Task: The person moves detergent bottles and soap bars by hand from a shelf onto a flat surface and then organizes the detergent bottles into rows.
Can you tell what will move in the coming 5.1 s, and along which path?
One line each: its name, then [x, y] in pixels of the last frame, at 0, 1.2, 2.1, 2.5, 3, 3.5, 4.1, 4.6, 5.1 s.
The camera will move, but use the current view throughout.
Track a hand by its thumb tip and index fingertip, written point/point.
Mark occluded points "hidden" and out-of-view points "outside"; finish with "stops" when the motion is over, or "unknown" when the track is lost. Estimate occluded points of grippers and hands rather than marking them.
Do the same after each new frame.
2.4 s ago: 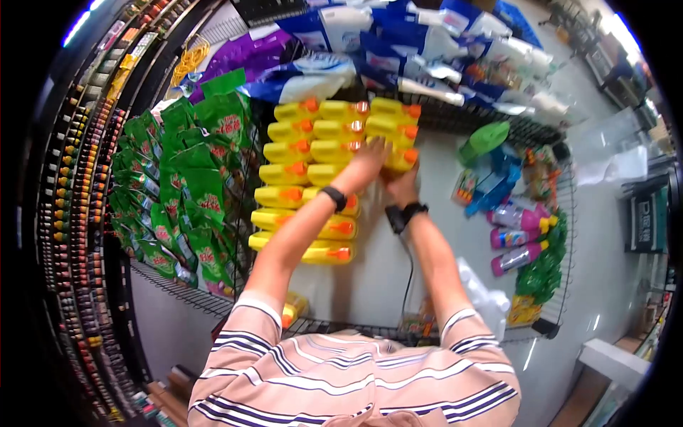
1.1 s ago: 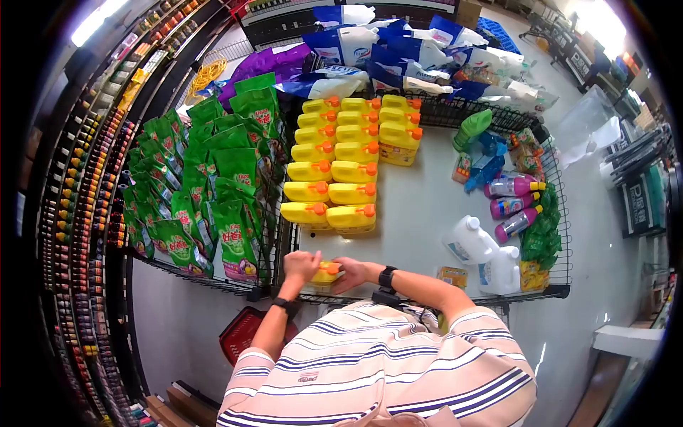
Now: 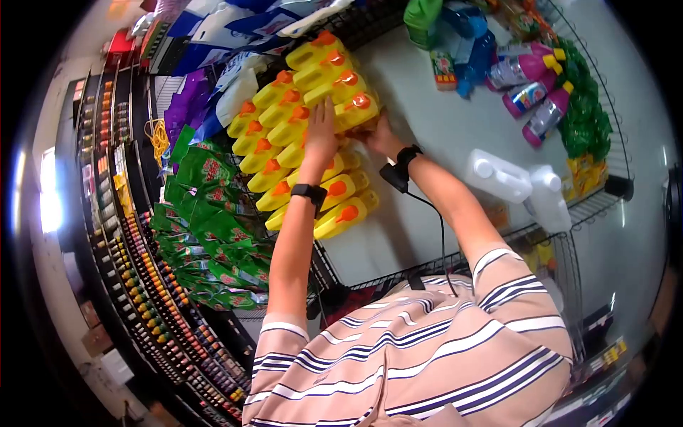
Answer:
yellow detergent bottle with orange cap: hidden [507, 331] [523, 297] [529, 342] [438, 231] [404, 221] [431, 211] [433, 199] [371, 131]
left hand: [335, 127]/[330, 98] [388, 297]/[384, 295] [484, 318]/[490, 304] [490, 318]/[512, 291] [430, 245]/[412, 216] [402, 239]/[384, 222] [453, 250]/[451, 243] [412, 213]/[413, 195] [342, 139]/[327, 118]
right hand: [382, 104]/[358, 109] [494, 332]/[501, 325] [523, 291]/[526, 288] [532, 346]/[537, 344] [427, 260]/[440, 243] [401, 238]/[388, 218] [425, 204]/[423, 192] [415, 216]/[415, 198] [373, 122]/[358, 121]

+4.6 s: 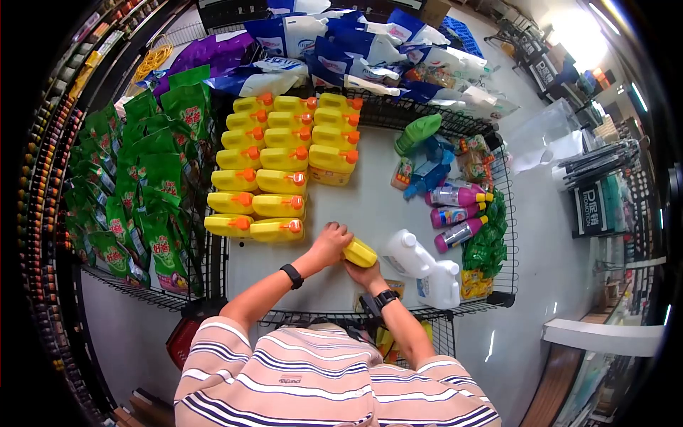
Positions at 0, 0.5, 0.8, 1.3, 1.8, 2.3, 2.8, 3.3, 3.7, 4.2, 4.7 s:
yellow detergent bottle with orange cap: [357, 252] [336, 181] [334, 181] [332, 180] [332, 180] [332, 180] [332, 180] [332, 180] [332, 180] [335, 178] [346, 185]
yellow detergent bottle with orange cap: [381, 369] [381, 369] [381, 369] [381, 369] [383, 374] [384, 379] [425, 366] [349, 251] [320, 200] [327, 200] [316, 202]
left hand: [342, 251]/[350, 238] [321, 171]/[324, 150] [321, 173]/[322, 152] [389, 342]/[404, 329] [391, 371]/[399, 371] [380, 373]/[380, 367] [426, 367]/[416, 356] [346, 257]/[340, 247] [325, 203]/[328, 193] [337, 190]/[334, 179] [373, 194]/[360, 186]
right hand: [345, 254]/[348, 243] [345, 175]/[334, 169] [354, 197]/[339, 197] [434, 370]/[427, 365] [391, 383]/[379, 380] [395, 385]/[383, 378] [431, 353]/[419, 344] [376, 242]/[359, 237] [358, 205]/[344, 199] [357, 207]/[343, 202] [377, 220]/[368, 217]

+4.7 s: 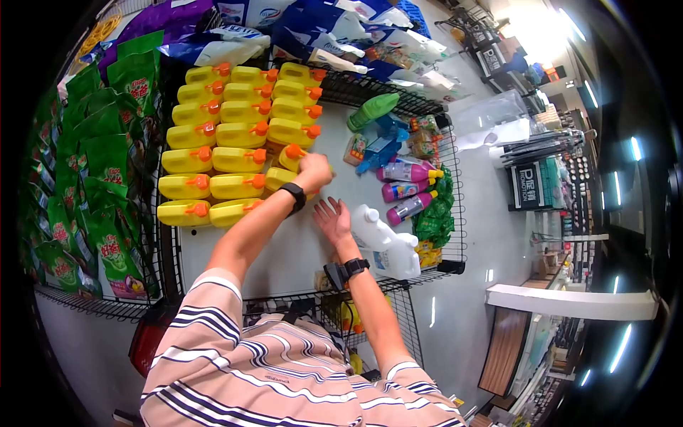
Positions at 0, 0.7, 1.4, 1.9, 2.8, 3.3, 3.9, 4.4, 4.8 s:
yellow detergent bottle with orange cap: [302, 161] [329, 182] [298, 158] [290, 153] stops
yellow detergent bottle with orange cap: [280, 179] [280, 179] [280, 179] [304, 179] [288, 178] stops
yellow detergent bottle with orange cap: [369, 315] [369, 315] [369, 315] [369, 315] [369, 315] [369, 320] [376, 330] [373, 319] [340, 252]
left hand: [336, 171]/[322, 163] [320, 172]/[321, 174] [297, 162]/[303, 144] [294, 180]/[297, 167] [381, 308]/[386, 297] [375, 323]/[381, 317] [393, 351]/[398, 340] [399, 342]/[400, 327] [341, 266]/[337, 249]
right hand: [340, 197]/[328, 194] [359, 182]/[341, 184] [318, 159]/[307, 155] [322, 173]/[293, 166] [378, 353]/[371, 351] [371, 342]/[363, 340] [383, 344]/[372, 336] [395, 319]/[370, 318] [351, 242]/[329, 242]

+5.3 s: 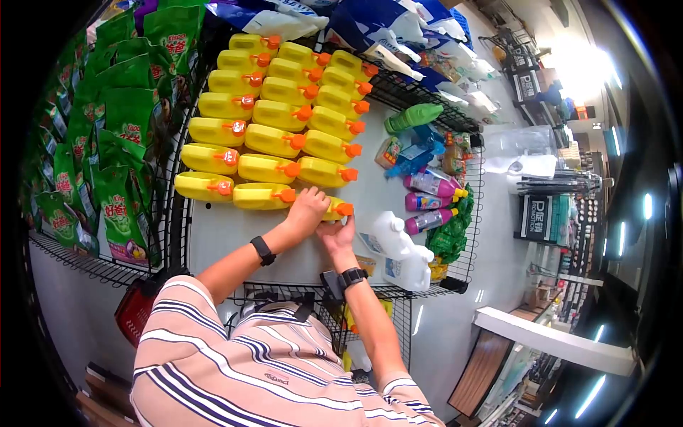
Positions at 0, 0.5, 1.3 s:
right hand: [350, 206]/[330, 199] [355, 235]/[341, 228] [383, 313]/[376, 305]

